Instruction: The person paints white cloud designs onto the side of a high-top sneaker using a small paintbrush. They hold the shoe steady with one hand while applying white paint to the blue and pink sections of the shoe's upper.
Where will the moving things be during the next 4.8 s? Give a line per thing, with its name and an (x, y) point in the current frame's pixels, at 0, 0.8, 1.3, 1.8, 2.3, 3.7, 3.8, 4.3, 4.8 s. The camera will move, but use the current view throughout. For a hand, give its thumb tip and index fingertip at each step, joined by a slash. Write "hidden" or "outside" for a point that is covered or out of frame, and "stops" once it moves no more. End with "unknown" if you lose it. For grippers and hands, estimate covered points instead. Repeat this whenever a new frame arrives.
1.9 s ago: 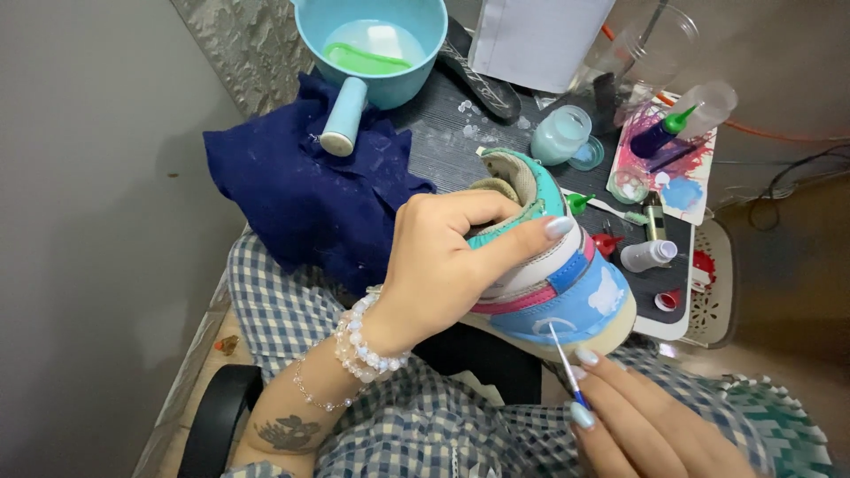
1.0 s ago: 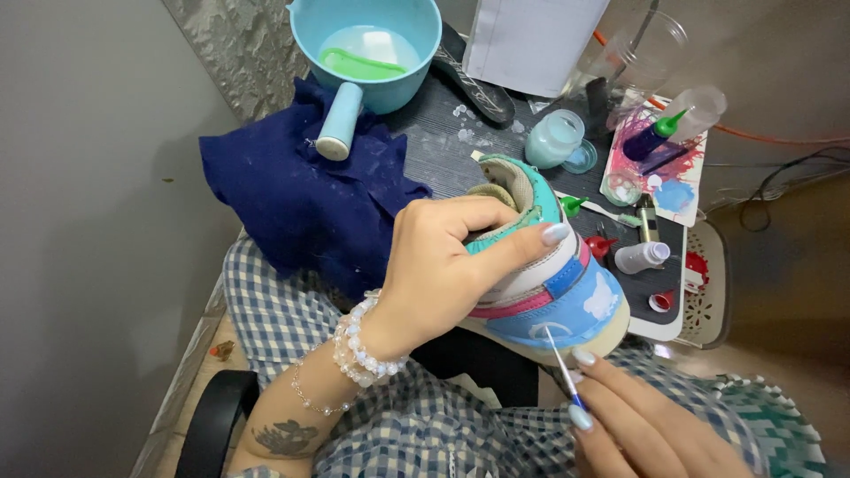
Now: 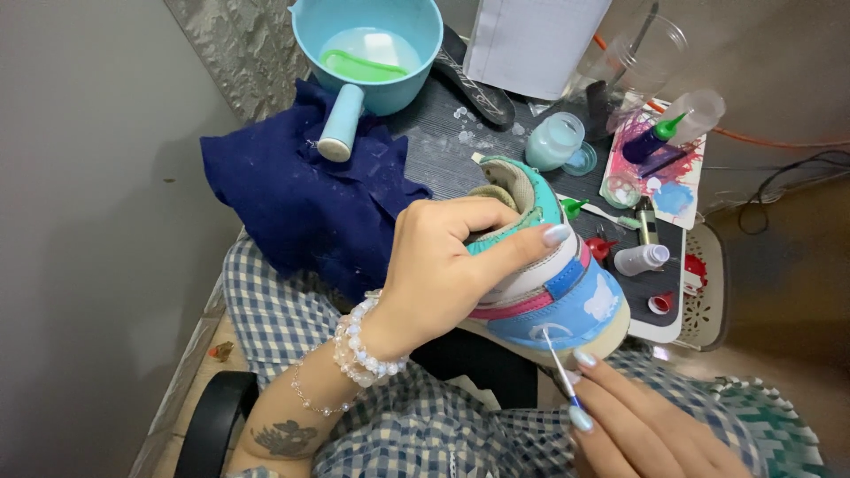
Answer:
multicolored high-top sneaker: (547, 287) (546, 288) (546, 290) (546, 289) (548, 286) (506, 215) (508, 217) (548, 231) (548, 272)
thin blue paintbrush: (574, 400) (569, 401) (570, 403) (570, 402) (585, 404) (712, 188) (709, 190) outside (593, 395)
left hand: (552, 230)/(494, 270) (552, 228)/(484, 269) (551, 231)/(493, 269) (550, 231)/(497, 269) (551, 223)/(486, 262) (471, 148)/(448, 202) (474, 152)/(454, 199) (533, 167)/(498, 214) (551, 219)/(476, 259)
right hand: (574, 456)/(572, 412) (576, 457)/(572, 416) (572, 454)/(572, 415) (575, 451)/(575, 419) (620, 445)/(600, 391) (690, 182)/(680, 189) (686, 183)/(679, 190) (841, 207)/(839, 204) (594, 423)/(596, 380)

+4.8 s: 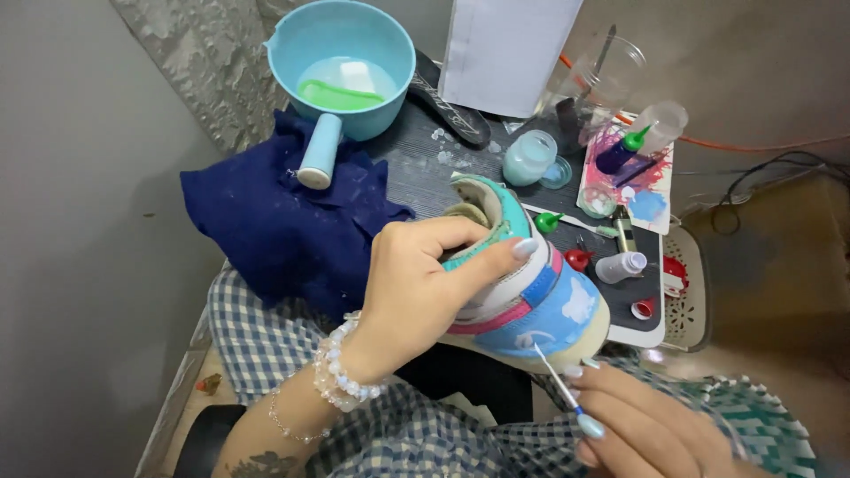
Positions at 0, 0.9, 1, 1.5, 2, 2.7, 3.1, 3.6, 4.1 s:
multicolored high-top sneaker: (523, 295) (525, 297) (524, 298) (527, 296) (511, 290) (462, 272) (528, 288) (532, 295) (528, 294)
thin blue paintbrush: (579, 410) (562, 402) (563, 407) (566, 399) (554, 415) (539, 375) (561, 403) (564, 401) (563, 393)
left hand: (523, 244)/(454, 286) (523, 243)/(455, 285) (524, 245)/(455, 287) (526, 243)/(458, 283) (488, 252)/(479, 266) (444, 234)/(437, 248) (505, 247)/(492, 266) (527, 243)/(471, 284) (525, 244)/(472, 285)
right hand: (582, 438)/(581, 395) (570, 435)/(575, 401) (576, 432)/(580, 401) (568, 442)/(574, 410) (550, 445)/(571, 437) (575, 419)/(546, 391) (553, 441)/(579, 429) (563, 432)/(571, 407) (561, 429)/(569, 405)

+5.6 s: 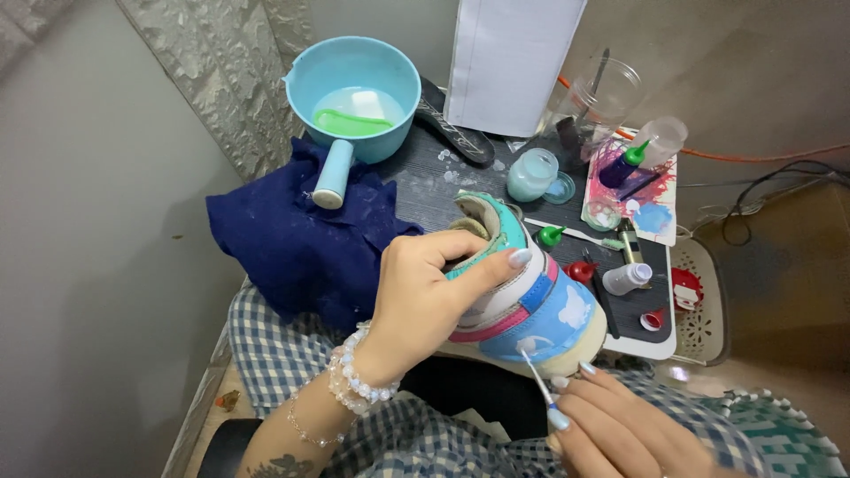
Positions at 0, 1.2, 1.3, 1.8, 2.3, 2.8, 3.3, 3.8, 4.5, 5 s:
thin blue paintbrush: (551, 405) (563, 400) (563, 400) (584, 389) (590, 400) (586, 391) (588, 397) (581, 389) (576, 388) (590, 400)
right hand: (551, 439)/(556, 417) (583, 434)/(571, 404) (583, 426)/(574, 400) (596, 409)/(595, 386) (654, 413)/(609, 402) (595, 431)/(598, 398) (592, 435)/(601, 404) (586, 434)/(596, 399) (584, 422)/(589, 394) (590, 434)/(600, 406)

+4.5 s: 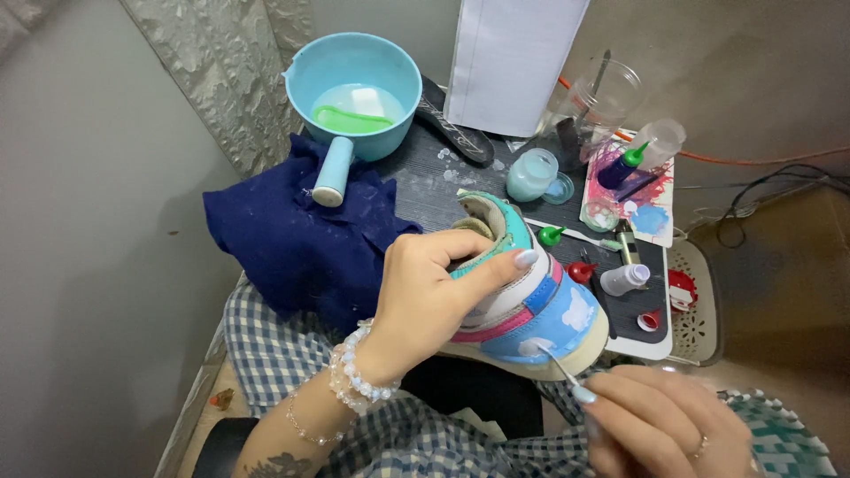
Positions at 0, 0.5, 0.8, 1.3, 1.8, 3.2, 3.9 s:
thin blue paintbrush: (576, 386) (590, 398) (596, 399) (591, 394) (595, 393) (645, 407) (669, 420)
left hand: (524, 255)/(468, 295) (524, 256)/(468, 296) (524, 255)/(458, 296) (526, 258)/(461, 296) (524, 256)/(456, 296) (541, 264)/(473, 299) (535, 261)/(476, 298)
right hand: (584, 420)/(589, 392) (590, 431)/(600, 405) (600, 428)/(611, 408) (597, 436)/(606, 407) (603, 441)/(616, 405) (635, 405)/(628, 385) (639, 409)/(634, 383)

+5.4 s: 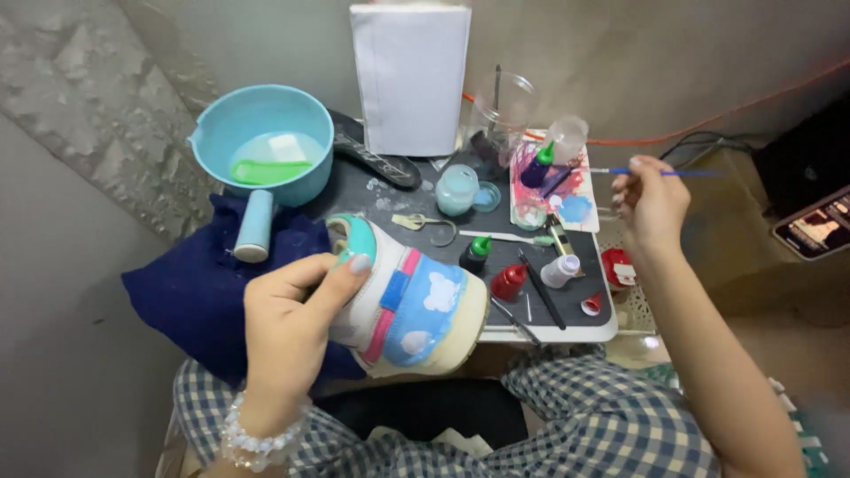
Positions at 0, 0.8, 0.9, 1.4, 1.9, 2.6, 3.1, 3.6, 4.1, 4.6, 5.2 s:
multicolored high-top sneaker: (402, 296) (414, 321) (414, 321) (411, 323) (413, 324) (408, 325) stops
thin blue paintbrush: (641, 173) (528, 406) (525, 399) (529, 404) (512, 408) (513, 414) (518, 402) (531, 400) (509, 407) (532, 405) (510, 404)
left hand: (362, 261)/(342, 308) (401, 275)/(360, 327) (401, 276)/(363, 327) (400, 277)/(361, 328) (402, 278)/(363, 326) (398, 278)/(350, 329) (403, 279)/(355, 328) (401, 281)/(355, 330) (401, 280)/(352, 331) stops
right hand: (631, 165)/(634, 162) (527, 424)/(521, 403) (522, 426)/(519, 402) (526, 407)/(529, 399) (508, 419)/(513, 411) (503, 425)/(515, 416) (527, 414)/(520, 399) (534, 402)/(524, 397) (508, 427)/(510, 407) (531, 409)/(527, 401) (503, 437)/(512, 407)

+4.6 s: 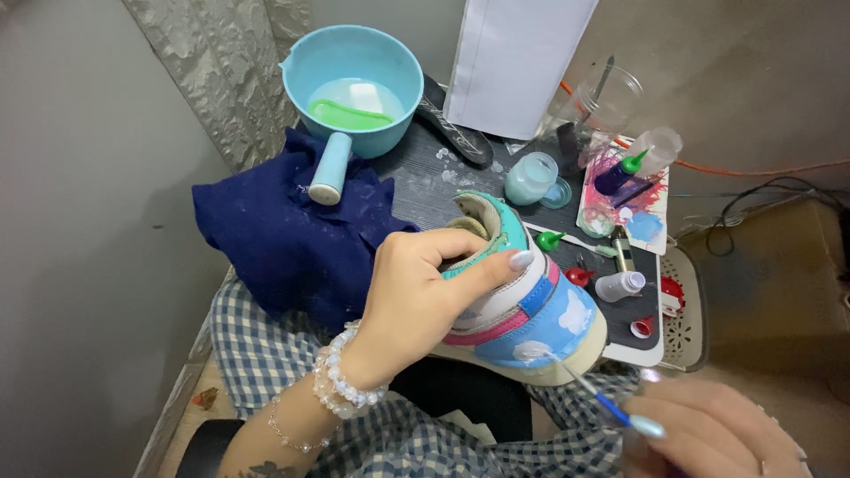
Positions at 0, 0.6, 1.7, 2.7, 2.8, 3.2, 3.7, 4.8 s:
thin blue paintbrush: (619, 414) (593, 407) (617, 422) (586, 413) (603, 407) (606, 408) (596, 420) (613, 417)
right hand: (619, 418)/(613, 409) (577, 438)/(597, 411) (650, 452)/(628, 413) (582, 438)/(589, 415) (605, 425)/(613, 406) (608, 424)/(616, 409) (590, 434)/(596, 420) (600, 443)/(615, 417)

